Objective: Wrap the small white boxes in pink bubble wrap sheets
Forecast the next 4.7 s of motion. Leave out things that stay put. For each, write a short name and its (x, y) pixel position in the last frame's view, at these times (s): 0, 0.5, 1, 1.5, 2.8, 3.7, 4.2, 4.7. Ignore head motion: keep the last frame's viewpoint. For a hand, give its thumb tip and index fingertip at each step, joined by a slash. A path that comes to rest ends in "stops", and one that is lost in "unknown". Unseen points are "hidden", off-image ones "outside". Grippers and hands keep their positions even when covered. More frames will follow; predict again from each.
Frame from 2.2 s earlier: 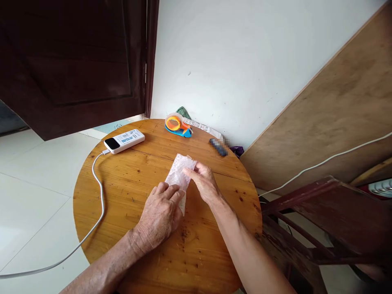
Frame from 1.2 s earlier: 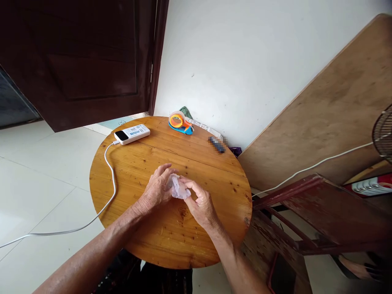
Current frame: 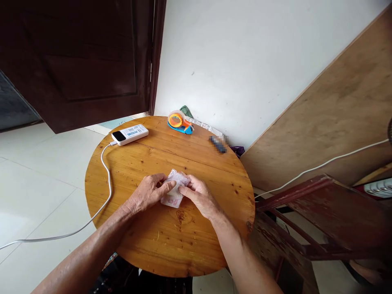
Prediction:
pink bubble wrap sheet: (175, 189) (175, 186) (174, 186) (173, 185) stops
small white box with red logo: (173, 195) (175, 190) (175, 189) hidden (172, 185) (174, 184) stops
left hand: (173, 184)/(168, 189) (177, 187)/(174, 165) (176, 179)/(172, 164) (174, 177)/(172, 166) (173, 182)/(173, 174) (173, 187)/(176, 182) (165, 181)/(169, 171) (167, 185)/(170, 165)
right hand: (177, 187)/(178, 183) (181, 172)/(178, 173) (178, 171)/(173, 176) (178, 169)/(180, 182) (181, 183)/(174, 181) (188, 175)/(184, 175) (187, 177)/(184, 173) (187, 175)/(182, 170)

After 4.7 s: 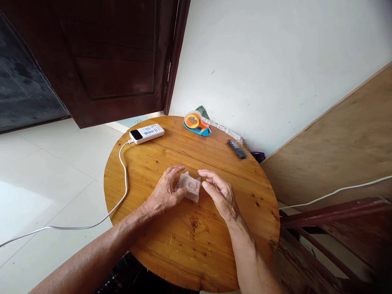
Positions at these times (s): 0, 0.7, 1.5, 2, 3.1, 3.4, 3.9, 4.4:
pink bubble wrap sheet: (189, 187) (188, 188) (191, 186) (190, 187) (196, 188) (196, 188) (194, 194) (196, 191)
left hand: (182, 190)/(186, 169) (183, 191)/(189, 173) (188, 190)/(184, 167) (189, 191)/(186, 168) (191, 202)/(191, 168) (194, 196)/(196, 174) (191, 190)/(193, 173) (188, 182)/(188, 169)
right hand: (204, 182)/(199, 176) (200, 187)/(196, 183) (201, 188)/(197, 178) (197, 189)/(193, 184) (209, 162)/(206, 164) (212, 154)/(209, 157) (205, 172)/(210, 174) (219, 173)/(217, 179)

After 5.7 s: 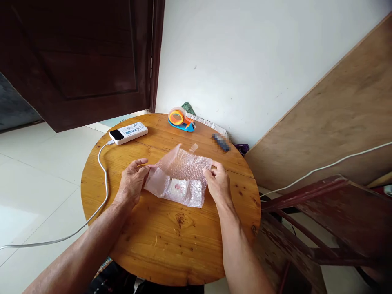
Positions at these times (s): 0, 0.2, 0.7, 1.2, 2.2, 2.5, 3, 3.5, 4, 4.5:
pink bubble wrap sheet: (179, 177) (178, 179) (180, 178) (180, 178) (180, 190) (180, 190) (180, 190) (179, 189) (179, 188) (176, 183)
small white box with red logo: (177, 189) (177, 189) (177, 189) (177, 189) (183, 187) (224, 179) (225, 187) stops
left hand: (153, 164)/(147, 160) (148, 161)/(145, 154) (160, 171)/(158, 166) (159, 187)/(162, 188) (179, 213)/(176, 173) (181, 222)/(177, 177) (181, 223)/(178, 179) (173, 187)/(176, 167) (176, 190)/(176, 173) (178, 200)/(180, 181)
right hand: (204, 168)/(206, 163) (209, 166)/(212, 160) (201, 165)/(196, 170) (203, 173)/(200, 174) (185, 194)/(177, 175) (219, 185)/(220, 167) (201, 182)/(197, 170) (180, 176)/(181, 167) (189, 172)/(186, 168) (188, 176)/(186, 171)

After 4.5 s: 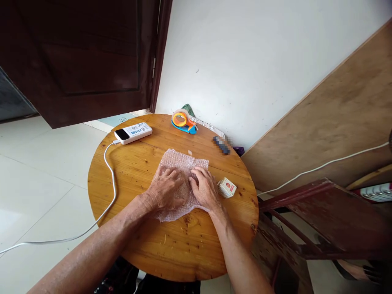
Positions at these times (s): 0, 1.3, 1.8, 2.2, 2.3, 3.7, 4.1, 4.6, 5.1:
pink bubble wrap sheet: (183, 185) (175, 191) (183, 192) (183, 194) (183, 194) (183, 194) (183, 194) (189, 177) (187, 176)
small white box with red logo: (227, 188) (183, 188) (198, 181) (191, 189) (191, 189) (186, 187) (186, 189) (190, 190) (190, 190)
left hand: (183, 201)/(184, 182) (200, 207)/(202, 186) (186, 211)/(195, 188) (171, 197)/(182, 178) (171, 197)/(183, 178) (168, 212)/(180, 198) (163, 218)/(169, 220) (176, 181)/(178, 181) (184, 184)/(181, 179)
right hand: (192, 178)/(189, 172) (188, 194)/(185, 168) (197, 181)/(197, 168) (191, 195)/(191, 176) (192, 195)/(190, 179) (188, 196)/(186, 178) (189, 197)/(187, 176) (204, 196)/(198, 176) (196, 183)/(197, 188)

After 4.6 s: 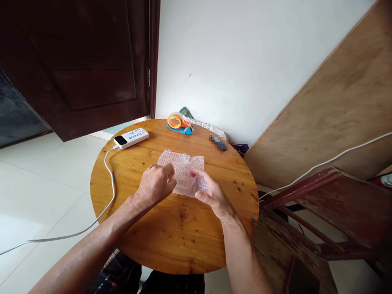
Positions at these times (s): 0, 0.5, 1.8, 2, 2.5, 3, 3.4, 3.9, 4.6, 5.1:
pink bubble wrap sheet: (182, 173) (181, 173) (181, 178) (181, 173) (177, 173) (177, 170) (185, 169) (190, 180) (188, 179) (184, 176)
left hand: (169, 178)/(172, 178) (178, 181)/(176, 176) (172, 181)/(173, 184) (172, 181)/(173, 183) (154, 179)/(153, 172) (161, 180)/(160, 181) (181, 183)/(177, 184) (178, 187)/(180, 191) (181, 190)/(187, 188) (182, 190)/(186, 189)
right hand: (194, 189)/(191, 172) (190, 179)/(192, 184) (195, 185)/(188, 183) (181, 197)/(172, 193) (175, 192)/(172, 188) (175, 191)/(175, 191) (177, 190)/(174, 181) (210, 192)/(211, 184) (194, 189)/(197, 175) (186, 181)/(187, 175)

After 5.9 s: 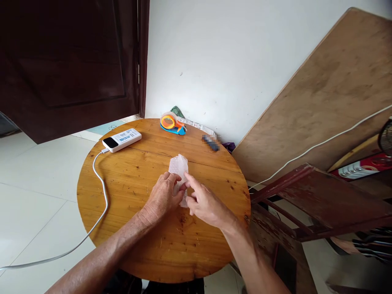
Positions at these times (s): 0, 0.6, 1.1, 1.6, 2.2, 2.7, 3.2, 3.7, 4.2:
pink bubble wrap sheet: (179, 176) (180, 180) (181, 177) (179, 177) (180, 176) (179, 194) (178, 200) (176, 188) (175, 184)
left hand: (180, 190)/(180, 183) (177, 193)/(183, 186) (177, 193)/(184, 192) (176, 194)/(186, 184) (176, 192)/(182, 186) (172, 189)/(172, 175) (172, 199)/(181, 187) (173, 182)/(168, 188) (177, 185)/(170, 166)
right hand: (188, 197)/(180, 173) (184, 165)/(187, 164) (181, 165)/(182, 163) (177, 161)/(179, 164) (179, 162)/(178, 162) (181, 196)/(174, 194) (181, 203)/(173, 200) (177, 188)/(173, 175) (178, 169)/(174, 171)

